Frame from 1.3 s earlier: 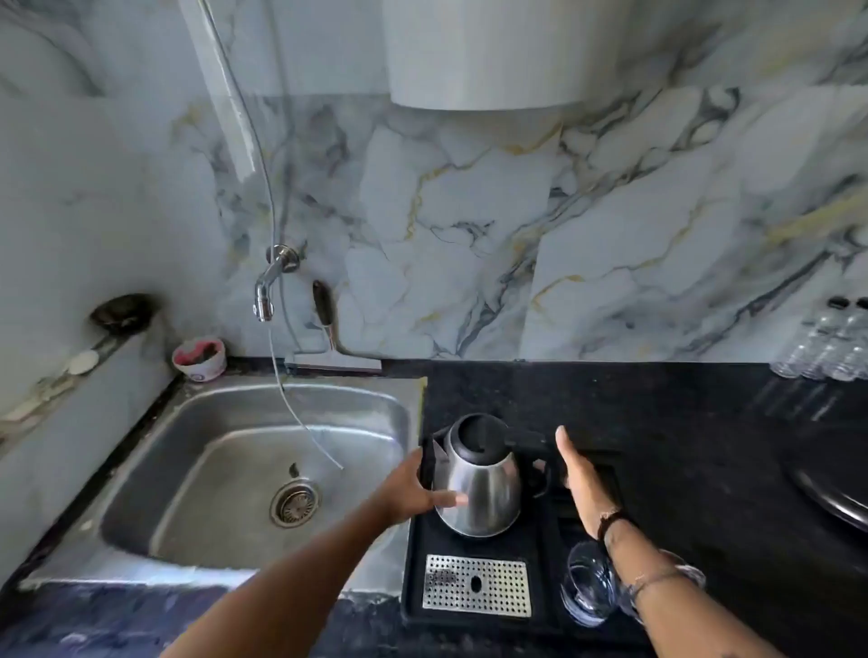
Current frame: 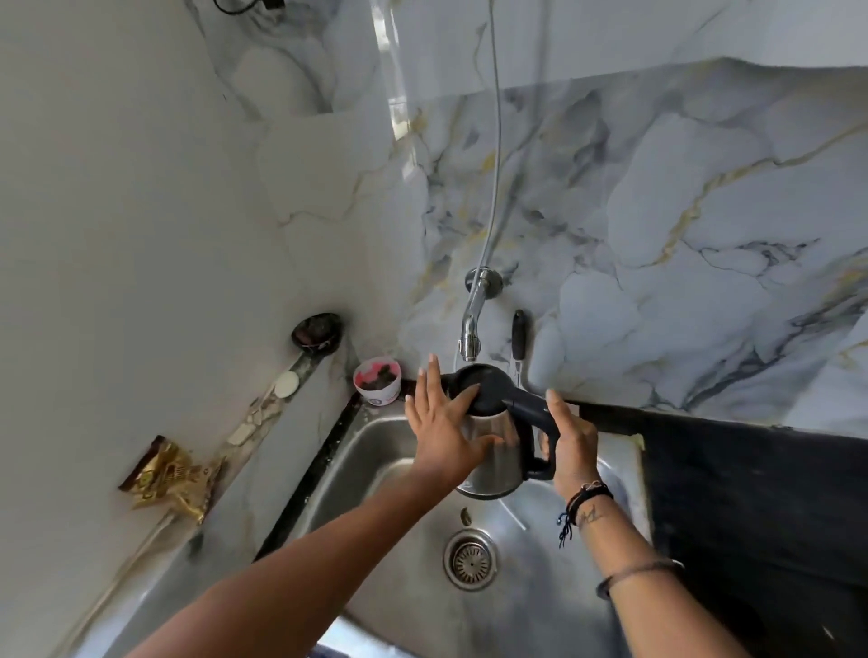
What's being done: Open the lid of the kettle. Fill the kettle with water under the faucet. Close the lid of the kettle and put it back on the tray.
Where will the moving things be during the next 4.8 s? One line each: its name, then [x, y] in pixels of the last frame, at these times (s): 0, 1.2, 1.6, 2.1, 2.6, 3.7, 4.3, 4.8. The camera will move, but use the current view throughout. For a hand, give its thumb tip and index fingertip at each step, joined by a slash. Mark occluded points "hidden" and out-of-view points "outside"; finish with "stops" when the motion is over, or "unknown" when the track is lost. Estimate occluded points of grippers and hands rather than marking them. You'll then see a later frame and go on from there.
steel electric kettle with black lid and handle: [488, 437] [478, 432] [479, 440] [473, 422] [468, 421] [472, 424] [543, 478] [772, 562]
left hand: [495, 438]/[479, 385] [497, 392]/[454, 369] [518, 406]/[503, 376] [464, 334]/[452, 342] [480, 347]/[459, 354] [478, 347]/[467, 344] [583, 465]/[574, 385] [794, 612]/[753, 468]
right hand: [546, 394]/[539, 421] [531, 401]/[524, 415] [537, 404]/[525, 416] [535, 392]/[526, 402] [531, 385]/[522, 401] [532, 388]/[523, 396] [611, 424]/[600, 436] outside/[865, 520]

